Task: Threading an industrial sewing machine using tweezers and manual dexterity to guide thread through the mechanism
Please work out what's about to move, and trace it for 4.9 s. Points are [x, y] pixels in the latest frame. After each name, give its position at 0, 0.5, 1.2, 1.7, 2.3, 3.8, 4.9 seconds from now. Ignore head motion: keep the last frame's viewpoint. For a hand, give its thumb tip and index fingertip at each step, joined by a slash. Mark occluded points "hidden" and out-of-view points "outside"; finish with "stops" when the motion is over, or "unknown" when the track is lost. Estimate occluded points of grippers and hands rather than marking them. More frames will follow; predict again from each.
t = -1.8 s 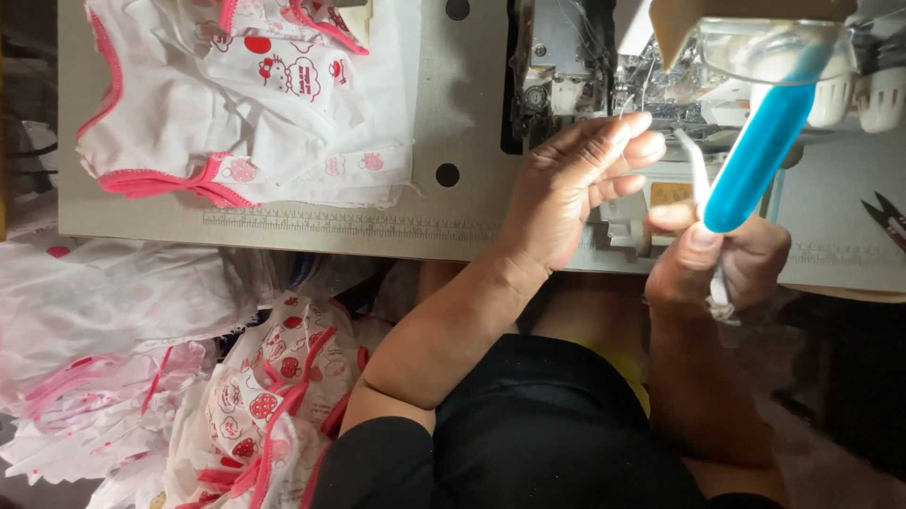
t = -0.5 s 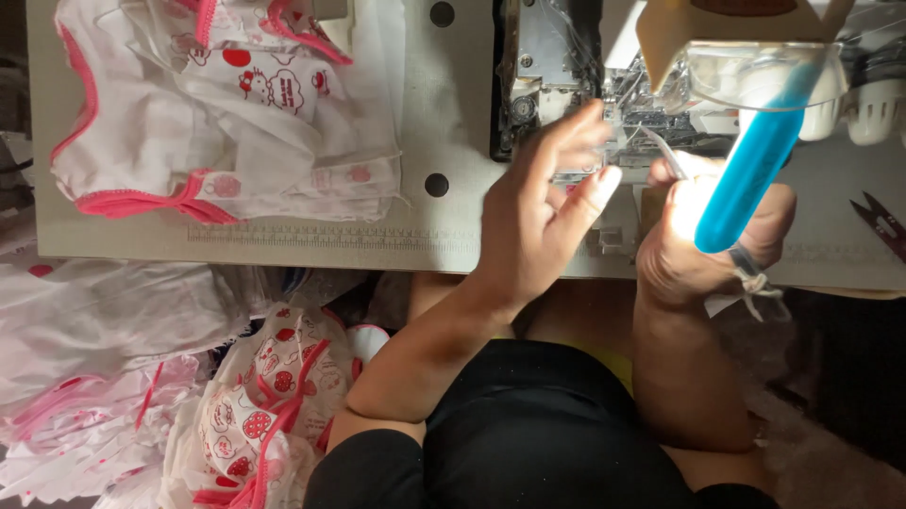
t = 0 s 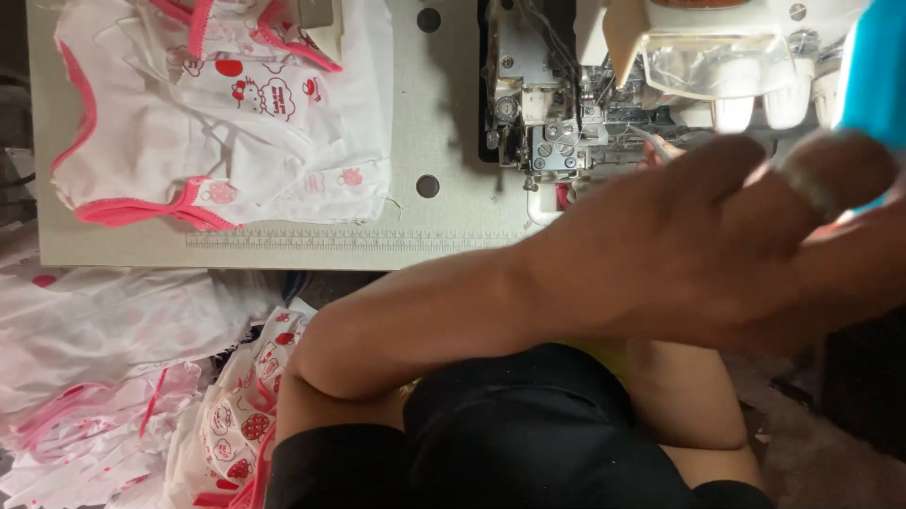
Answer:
blue LED lamp: [878, 85] [517, 80] [532, 95] stops
metal tweezers with cord: [680, 189] [690, 197] [667, 215] [640, 204] [618, 204] [600, 203] [602, 202]
white sewing thread: [603, 127] [595, 119] [591, 90] [590, 109] [587, 108] hidden hidden
left hand: [866, 223]/[893, 201] [503, 173]/[494, 151] [564, 126]/[573, 103] [582, 121]/[571, 133] [574, 121]/[553, 126] [533, 145]/[520, 84] [528, 143]/[519, 85]
right hand: [680, 175]/[705, 192] [666, 164]/[687, 171] [651, 188]/[675, 192] [618, 179]/[640, 181] [599, 185]/[622, 188] [592, 131]/[601, 150] [600, 136]/[603, 151]

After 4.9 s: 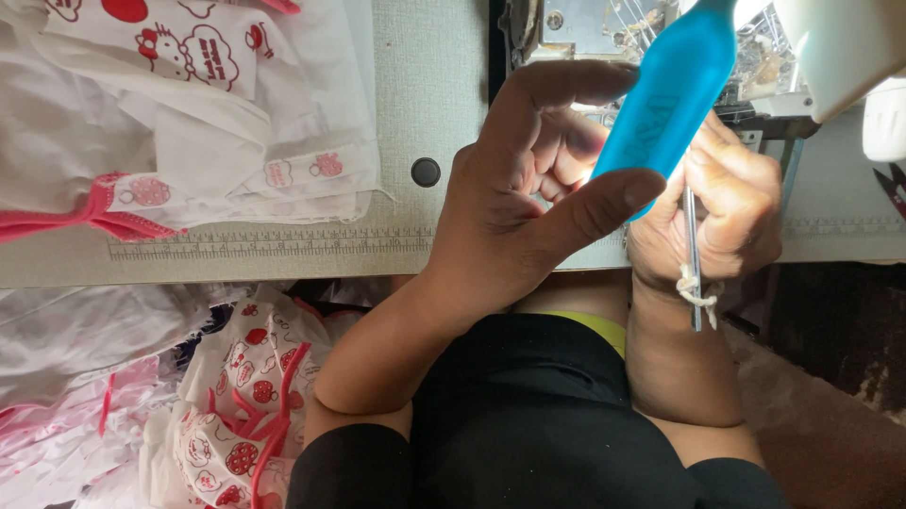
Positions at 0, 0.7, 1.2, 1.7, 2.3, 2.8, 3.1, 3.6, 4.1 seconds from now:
metal tweezers with cord: [691, 230] [689, 230] [695, 236] [696, 234] [698, 231] [700, 234] [699, 231] [711, 238] [798, 263]
left hand: [645, 187]/[618, 83] [647, 188]/[618, 86] [643, 187]/[616, 86] [642, 191]/[617, 87] [646, 190]/[618, 82] [645, 189]/[616, 84] [645, 185]/[616, 83] [606, 172]/[607, 87] [717, 226]/[711, 176]
right hand: [700, 144]/[693, 159] [680, 140]/[692, 164] [693, 136]/[694, 173] [706, 142]/[693, 216] [687, 145]/[698, 159] [691, 140]/[698, 170] [689, 135]/[697, 166] [711, 148]/[710, 179] [792, 250]/[811, 245]

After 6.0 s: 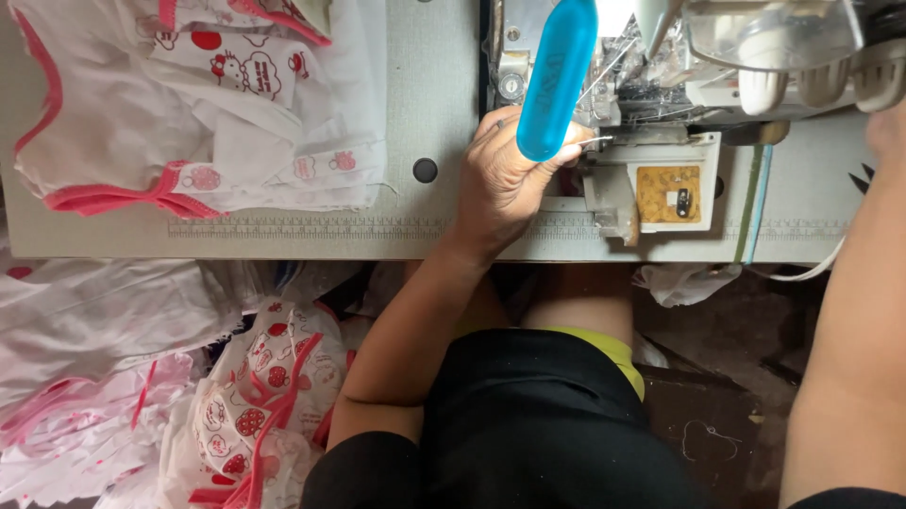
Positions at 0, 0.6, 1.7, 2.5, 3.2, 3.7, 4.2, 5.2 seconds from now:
metal tweezers with cord: hidden [820, 171] [820, 171] [815, 163] [732, 226] [711, 214] [695, 228] [662, 179]
red and black thread snips: [864, 180] [897, 177] [762, 263] [905, 188] stops
white sewing thread: [592, 140] [628, 143] [600, 168] [615, 134] [629, 154] [625, 143] [613, 141] hidden
left hand: [576, 148]/[583, 132] [585, 146]/[622, 147] [641, 220]/[642, 225] [597, 180]/[616, 169] [608, 156]/[631, 137] [605, 151]/[631, 136] [612, 154]/[632, 136] [420, 104]/[402, 67]

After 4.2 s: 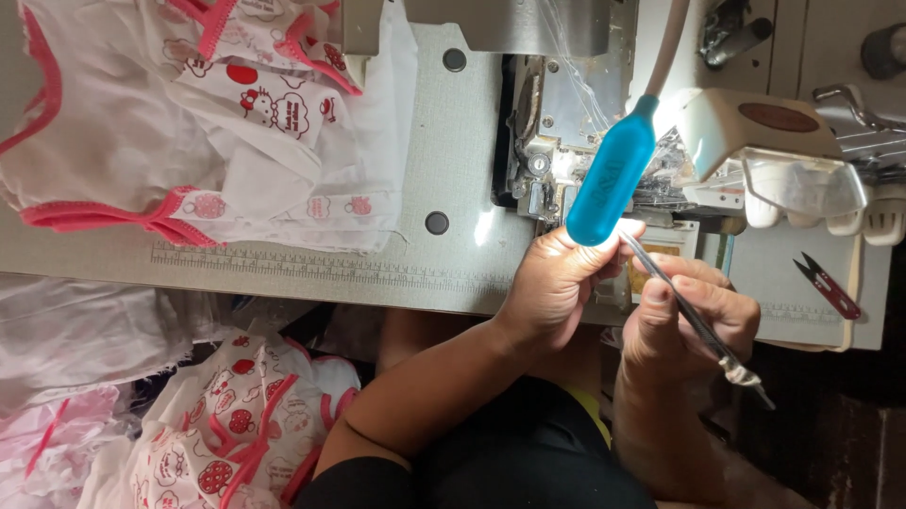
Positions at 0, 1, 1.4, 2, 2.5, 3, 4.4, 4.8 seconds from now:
metal tweezers with cord: [694, 317] [666, 270] [656, 273] [655, 274] [656, 274] [657, 274] [664, 270] [663, 267]
left hand: [618, 240]/[634, 225] [445, 170]/[433, 136] [466, 174]/[455, 140] [468, 174]/[460, 140] stops
right hand: [659, 287]/[690, 292] [660, 212]/[659, 231] [641, 205]/[648, 222] [642, 205]/[648, 220] [644, 206]/[648, 221] [644, 211]/[652, 222] [653, 199]/[656, 222] [654, 196]/[655, 217]

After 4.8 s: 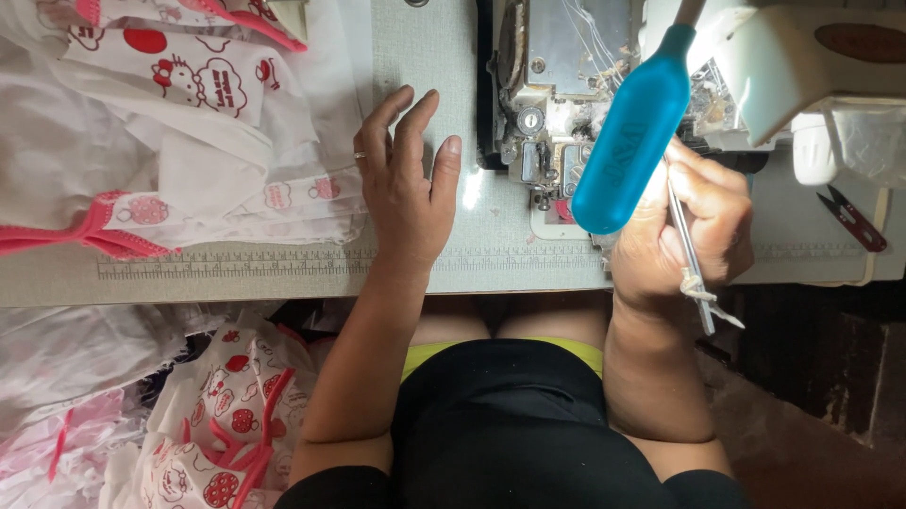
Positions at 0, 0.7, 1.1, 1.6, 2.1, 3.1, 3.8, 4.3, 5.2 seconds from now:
metal tweezers with cord: [684, 238] [717, 270] [701, 222] [712, 200] [771, 231] [685, 240] [730, 190] [749, 192] [749, 206]
white sewing thread: hidden hidden hidden hidden hidden [644, 134] [630, 164] [637, 152] [640, 159]
left hand: [450, 139]/[434, 102] [453, 139]/[437, 102] [452, 139]/[438, 103] [453, 139]/[438, 104] [536, 153]/[541, 127] [562, 139]/[580, 141] [584, 136]/[589, 118] [621, 136]/[606, 129] [622, 133]/[618, 134]
right hand: [673, 153]/[675, 180] [692, 201]/[713, 212] [693, 122]/[682, 154] [714, 132]/[700, 147] [729, 190]/[757, 205] [652, 184]/[671, 203] [701, 177]/[716, 186] [728, 179]/[751, 175] [716, 191]/[738, 193]

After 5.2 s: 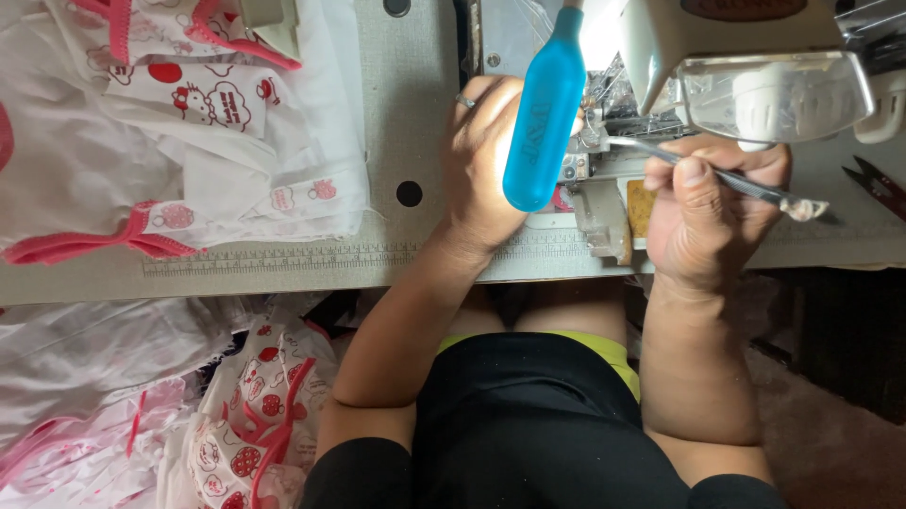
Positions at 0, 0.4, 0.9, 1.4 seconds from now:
metal tweezers with cord: [722, 175] [685, 155] [706, 283] [810, 246]
white sewing thread: [592, 134] [593, 135] [504, 153] [480, 132]
left hand: [570, 110]/[569, 112] [572, 112]/[572, 111] [485, 155]/[494, 164] [438, 114]/[435, 129]
right hand: [686, 162]/[711, 163] [673, 151]/[685, 145] [666, 285]/[684, 265] [785, 237]/[773, 235]

